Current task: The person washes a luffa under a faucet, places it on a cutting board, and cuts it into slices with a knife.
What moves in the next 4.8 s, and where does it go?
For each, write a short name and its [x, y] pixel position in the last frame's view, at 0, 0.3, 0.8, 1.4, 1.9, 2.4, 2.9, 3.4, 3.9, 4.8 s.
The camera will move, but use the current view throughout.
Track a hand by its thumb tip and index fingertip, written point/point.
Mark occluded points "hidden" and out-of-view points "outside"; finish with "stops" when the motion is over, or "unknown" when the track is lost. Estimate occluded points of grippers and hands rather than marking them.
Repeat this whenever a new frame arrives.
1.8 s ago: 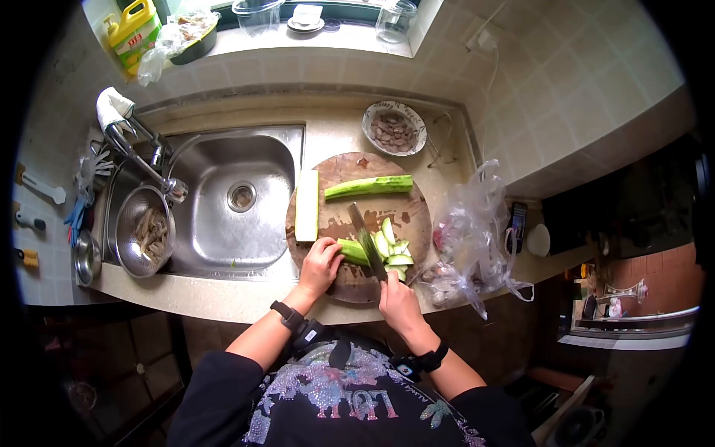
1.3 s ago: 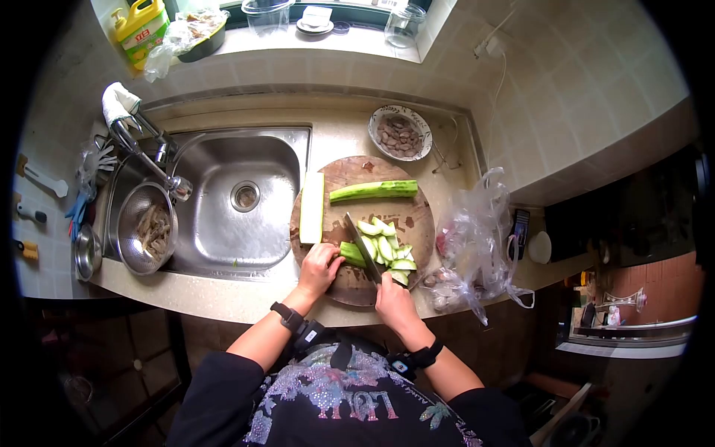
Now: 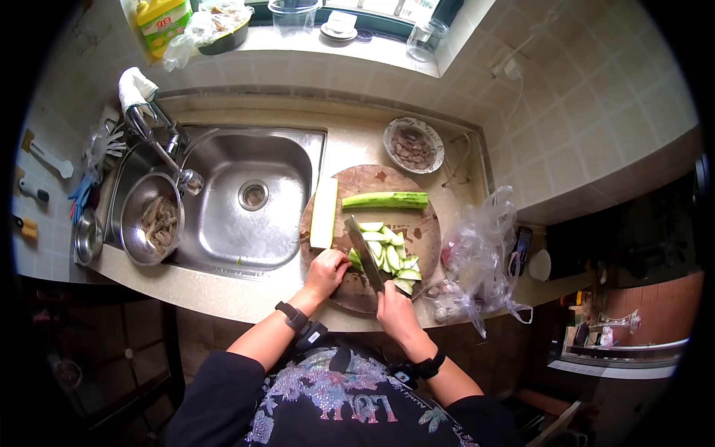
kitchen cleaver: [364, 255] [361, 258] [368, 257] [385, 272] [398, 253] [395, 257] [386, 259] [380, 262] [376, 260] [372, 258]
long luffa half, split lengthwise: [324, 213] [324, 213] [324, 213] [326, 206] [317, 238] [350, 254] [345, 261] stops
left hand: [347, 261]/[344, 258] [348, 261]/[344, 258] [351, 261]/[347, 257] [332, 222]/[321, 201] [308, 250]/[320, 240] [335, 264]/[335, 238] [325, 265]/[333, 241] stops
right hand: [378, 292]/[386, 288] [377, 293]/[384, 288] [385, 289]/[392, 285] [405, 303]/[409, 302] [414, 282]/[417, 280] [411, 290]/[414, 287] [402, 295]/[407, 291] [395, 296]/[401, 293] [389, 295]/[396, 292] [384, 293]/[391, 290]

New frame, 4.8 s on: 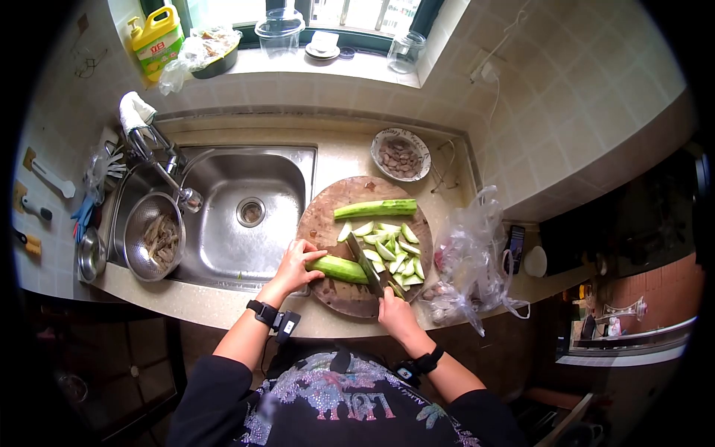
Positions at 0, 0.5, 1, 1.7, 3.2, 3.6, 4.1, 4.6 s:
kitchen cleaver: [365, 265] [364, 263] [360, 263] [352, 260] [338, 259] [337, 261] [335, 262] [331, 258]
long luffa half, split lengthwise: [337, 268] [338, 268] [333, 267] [333, 266] [326, 265] stops
left hand: [320, 274]/[325, 251] [321, 274]/[326, 252] [319, 273]/[324, 251] [321, 274]/[324, 252] [317, 270]/[313, 253] [317, 272]/[313, 254] [313, 268]/[306, 261] [312, 268]/[305, 262]
right hand: [380, 297]/[386, 294] [378, 295]/[385, 292] [375, 296]/[382, 293] [370, 294]/[376, 290] [356, 292]/[363, 287] [357, 294]/[363, 288] [356, 293]/[361, 286] [351, 292]/[357, 286]

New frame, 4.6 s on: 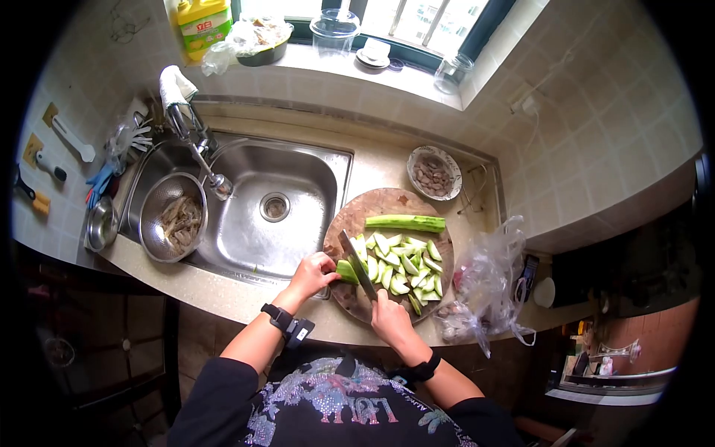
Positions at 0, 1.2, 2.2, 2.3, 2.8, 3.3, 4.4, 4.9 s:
kitchen cleaver: [359, 266] [346, 270] [432, 296] [424, 296] [408, 320] [404, 278] [410, 240] [365, 257]
long peeled luffa: [406, 222] [406, 222] [406, 222] [406, 222] [413, 223] [360, 200] [362, 258] [362, 257]
pile of luffa slices: [403, 265] [403, 265] [417, 260] [418, 259] [409, 269] [407, 257] [425, 246] [422, 249]
left hand: [338, 273]/[331, 266] [336, 273]/[332, 270] [421, 272]/[413, 257] [417, 272]/[412, 257] [395, 230]/[398, 214] [339, 219]/[343, 201] [346, 271]/[343, 255] [339, 275]/[337, 256]
right hand: [374, 301]/[380, 296] [363, 302]/[370, 297] [443, 316]/[449, 300] [443, 321]/[446, 304] [438, 348]/[435, 337] [432, 302]/[432, 295] [413, 274]/[417, 274] [382, 299]/[386, 294]

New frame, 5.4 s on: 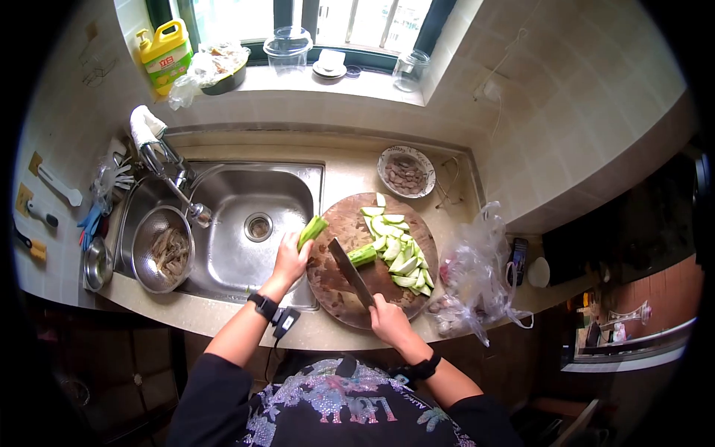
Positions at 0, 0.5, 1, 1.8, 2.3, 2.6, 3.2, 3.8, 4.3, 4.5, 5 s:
kitchen cleaver: [351, 273] [417, 282] [389, 290] [382, 277] [373, 265] [370, 276] [399, 267] [424, 281] [399, 284] [392, 286] [392, 284]
long peeled luffa: [311, 231] [344, 226] stops
short luffa piece: [362, 256] [367, 252] [345, 272] [368, 282] [367, 282] [368, 281] [375, 277] [381, 280] [378, 284] stops
left hand: [310, 239]/[305, 228] [364, 260]/[355, 244] [351, 270]/[335, 256] [367, 272]/[355, 264] [363, 271]/[354, 265] [361, 272]/[352, 265] [348, 268]/[358, 257] [370, 278]/[375, 270] [369, 288]/[371, 269] [361, 282]/[359, 265] [363, 281]/[356, 274]
right hand: [372, 306]/[377, 301] [421, 319]/[426, 318] [408, 320]/[413, 316] [392, 316]/[398, 309] [384, 308]/[389, 303] [380, 316]/[385, 306] [408, 304]/[411, 305] [426, 314]/[429, 315] [418, 315]/[421, 310] stops

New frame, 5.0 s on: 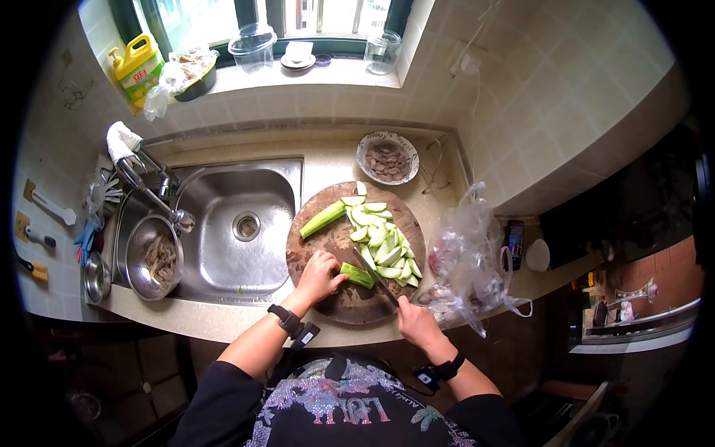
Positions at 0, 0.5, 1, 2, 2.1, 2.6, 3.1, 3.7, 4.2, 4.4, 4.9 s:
kitchen cleaver: [375, 277] [371, 268] [371, 263] [357, 259] [361, 259] [357, 256] [351, 251] [353, 252] [351, 256] [345, 259] [341, 258]
right hand: [398, 307]/[403, 304] [390, 300]/[395, 294] [386, 297]/[392, 292] [372, 292]/[379, 287] [374, 293]/[381, 288] [370, 289]/[377, 284] [364, 286]/[372, 284] [365, 289]/[372, 284] [363, 290]/[370, 286] [359, 292]/[366, 288] [357, 294]/[364, 290]

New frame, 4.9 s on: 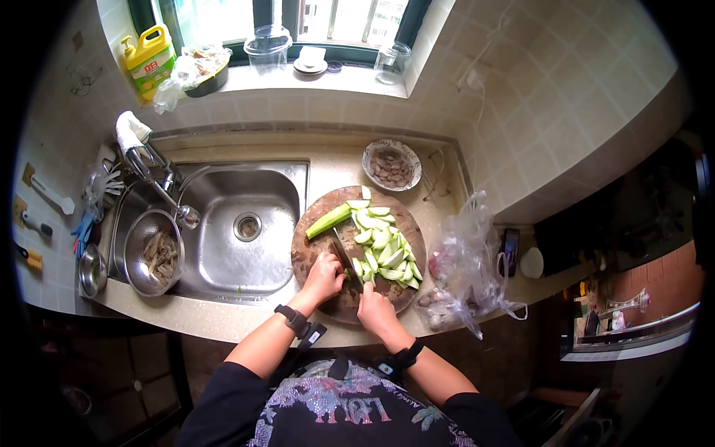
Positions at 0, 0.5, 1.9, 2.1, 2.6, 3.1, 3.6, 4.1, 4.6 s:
kitchen cleaver: [346, 259] [369, 255] [360, 271] [354, 269] [354, 265] [354, 265] [351, 261] [346, 256] [344, 248]
short luffa half: hidden [322, 291] [339, 274] [338, 275] [338, 275] [338, 275] [339, 274] [339, 275] [339, 266]
left hand: [342, 274]/[338, 273] [310, 293]/[321, 277] [332, 275]/[328, 259] stops
right hand: [361, 295]/[367, 291] [387, 289]/[385, 273] [376, 302]/[379, 293] [368, 298]/[372, 292] [367, 298]/[372, 293] [365, 297]/[371, 292] [363, 294]/[369, 289] [361, 291]/[366, 285] [358, 287]/[364, 284]

